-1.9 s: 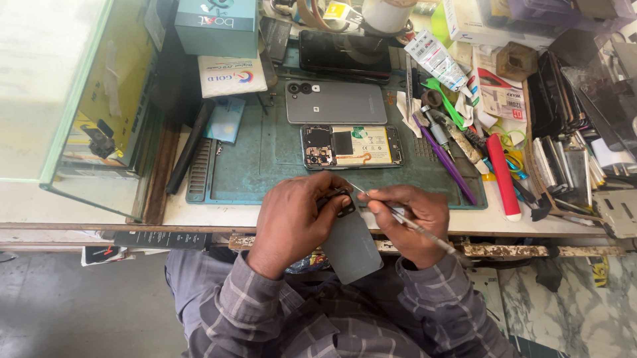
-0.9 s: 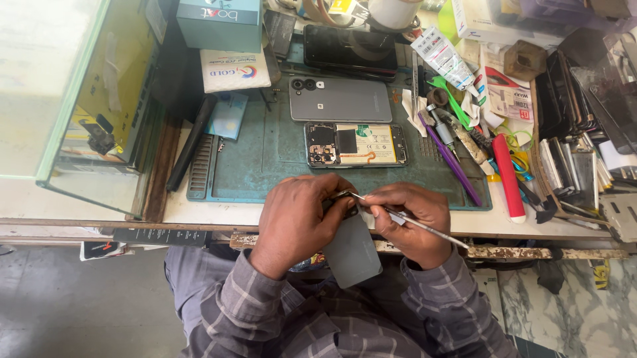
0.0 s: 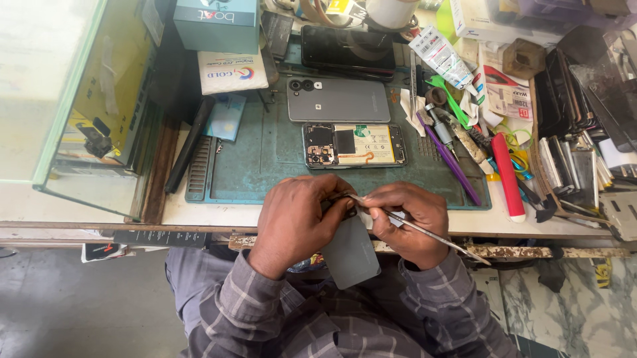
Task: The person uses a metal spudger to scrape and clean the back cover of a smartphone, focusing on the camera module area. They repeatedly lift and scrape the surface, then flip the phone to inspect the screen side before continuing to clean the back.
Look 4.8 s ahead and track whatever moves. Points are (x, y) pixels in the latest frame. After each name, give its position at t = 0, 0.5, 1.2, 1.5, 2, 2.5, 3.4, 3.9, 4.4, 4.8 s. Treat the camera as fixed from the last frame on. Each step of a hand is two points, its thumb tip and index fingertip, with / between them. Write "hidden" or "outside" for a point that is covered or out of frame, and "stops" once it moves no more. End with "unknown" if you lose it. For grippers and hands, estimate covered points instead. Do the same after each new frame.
plain grey phone back cover: (345, 239) (346, 239) (346, 238) (343, 239) (337, 248) stops
thin metal spudger: (418, 229) (416, 231) (417, 229) (417, 228) (414, 227) (417, 229) (414, 228) (412, 227) (413, 223) (401, 230)
left hand: (348, 203)/(344, 196) (348, 203)/(343, 196) (350, 203)/(342, 195) (350, 204)/(340, 195) (349, 206)/(344, 198) (349, 206)/(344, 198) (348, 206)/(344, 197) (348, 206)/(343, 197) (348, 208)/(341, 199) (356, 213)/(350, 161)
right hand: (371, 210)/(371, 200) (369, 212)/(370, 202) (373, 208)/(371, 198) (373, 208)/(375, 200) (367, 210)/(370, 205) (370, 213)/(370, 205) (367, 211)/(368, 206) (367, 214)/(366, 206) (369, 210)/(368, 203) (357, 210)/(361, 196)

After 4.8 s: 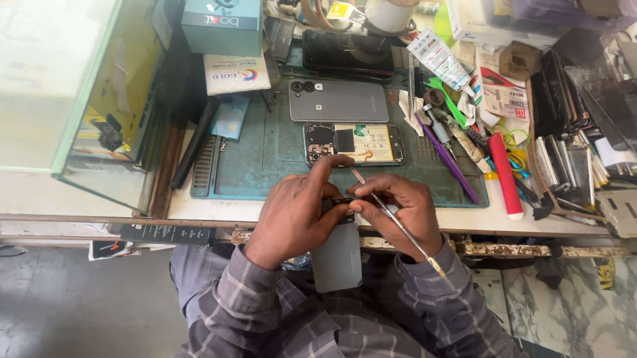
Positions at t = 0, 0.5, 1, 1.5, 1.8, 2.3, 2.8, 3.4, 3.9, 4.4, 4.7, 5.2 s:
plain grey phone back cover: (336, 242) (333, 246) (302, 200) (294, 199) (292, 203) (293, 207) (294, 207) (294, 204) (294, 204) (295, 204) stops
thin metal spudger: (398, 224) (414, 218) (405, 230) (425, 231) (420, 236) (423, 215) (426, 207) (423, 217) (421, 221) (422, 224) (421, 227) (421, 229)
left hand: (354, 208)/(348, 157) (360, 214)/(347, 155) (343, 192)/(327, 164) (338, 194)/(330, 159) (337, 195)/(334, 187) (339, 215)/(335, 185) (331, 218)/(345, 189) (335, 233)/(343, 192) (340, 237)/(343, 191) (343, 234)/(346, 192) stops
right hand: (356, 206)/(360, 192) (371, 197)/(380, 193) (371, 202)/(379, 196) (386, 204)/(398, 199) (386, 195)/(383, 175) (389, 196)/(378, 174) (377, 197)/(377, 187) (373, 202)/(375, 196) (369, 203)/(377, 199) stops

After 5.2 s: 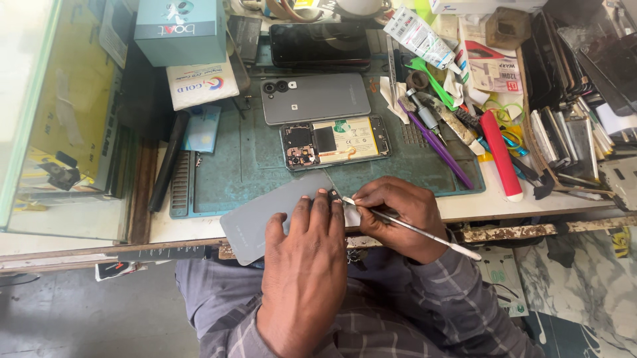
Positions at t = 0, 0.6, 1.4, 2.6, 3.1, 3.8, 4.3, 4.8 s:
thin metal spudger: (410, 228) (418, 223) (405, 216) (395, 219) (391, 214) (409, 221) (412, 219) (403, 201)
left hand: (332, 241)/(329, 197) (332, 242)/(329, 196) (331, 241)/(328, 196) (331, 242)/(328, 196) (327, 235)/(332, 195) (315, 242)/(325, 206) (325, 229)/(333, 195) (349, 247)/(332, 193)
right hand: (355, 209)/(365, 201) (361, 210)/(369, 203) (354, 198)/(356, 189) (346, 197)/(353, 189) (347, 196)/(352, 186) (357, 203)/(361, 196) (361, 199)/(366, 191) (370, 192)/(364, 177)

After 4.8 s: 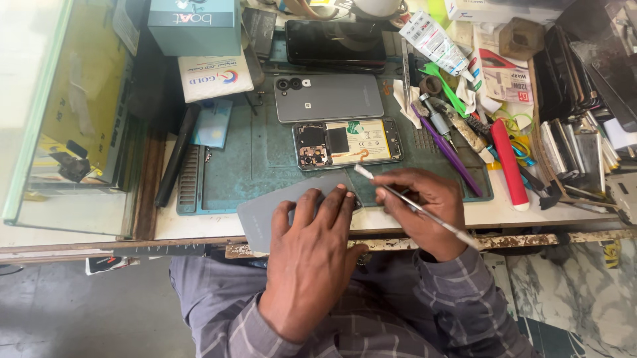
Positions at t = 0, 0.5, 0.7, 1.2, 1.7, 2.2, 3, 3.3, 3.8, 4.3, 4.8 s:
thin metal spudger: (416, 205) (423, 226) (421, 229) (412, 230) (412, 230) (406, 229) (404, 226) (406, 227) (411, 228) (401, 227) (407, 228)
left hand: (360, 249)/(346, 193) (339, 238)/(348, 193) stops
right hand: (383, 194)/(378, 178) (376, 203)/(380, 198) (375, 204)/(381, 200) (372, 209)/(375, 200) (371, 209)/(374, 200) (371, 209)/(371, 199) (369, 207)/(368, 194) stops

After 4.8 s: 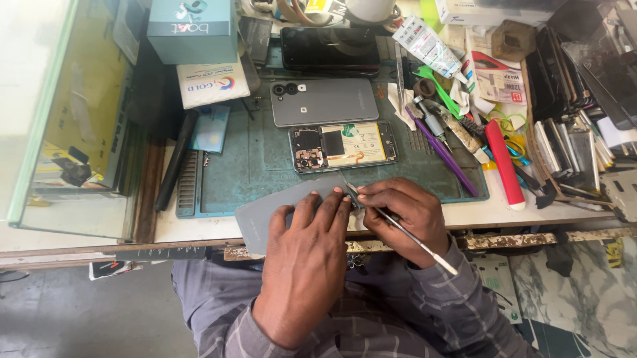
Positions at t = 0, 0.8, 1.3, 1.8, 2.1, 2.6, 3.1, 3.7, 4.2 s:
plain grey phone back cover: (294, 214) (294, 213) (294, 213) (293, 213) (293, 213) (294, 212) (291, 214) (267, 218) (270, 215)
thin metal spudger: (401, 228) (403, 231) (407, 225) (396, 229) (397, 231) (397, 229) (428, 203) (430, 217) (406, 217)
left hand: (336, 239)/(342, 195) (335, 241)/(343, 195) (335, 239)/(343, 195) (337, 241)/(342, 196) (336, 240)/(342, 196) (335, 239)/(342, 195) (326, 237)/(342, 205) (308, 238)/(316, 216) (314, 241)/(315, 207)
right hand: (363, 205)/(364, 195) (363, 208)/(367, 200) (364, 204)/(368, 196) (361, 211)/(363, 200) (361, 211)/(364, 200) (361, 209)/(360, 195) (391, 189)/(385, 180) (399, 182)/(389, 186) (369, 203)/(366, 192)

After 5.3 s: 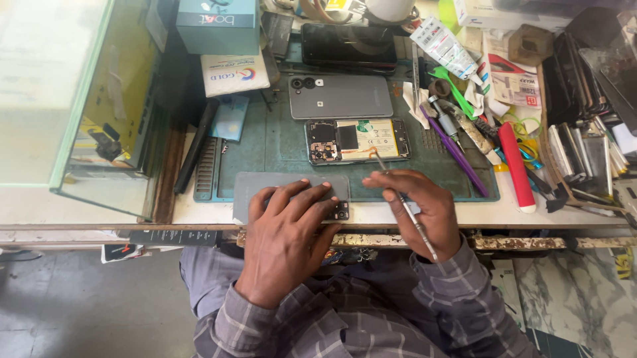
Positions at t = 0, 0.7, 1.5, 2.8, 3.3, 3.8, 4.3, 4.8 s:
thin metal spudger: (407, 209) (450, 179) (419, 147) (427, 157) (427, 159) (427, 166) (429, 167) (420, 157)
left hand: (338, 225)/(333, 198) (347, 238)/(334, 211) stops
right hand: (385, 193)/(377, 176) (399, 189)/(389, 188) (370, 172)/(371, 177) (375, 172)/(374, 172) (372, 174)/(370, 176) stops

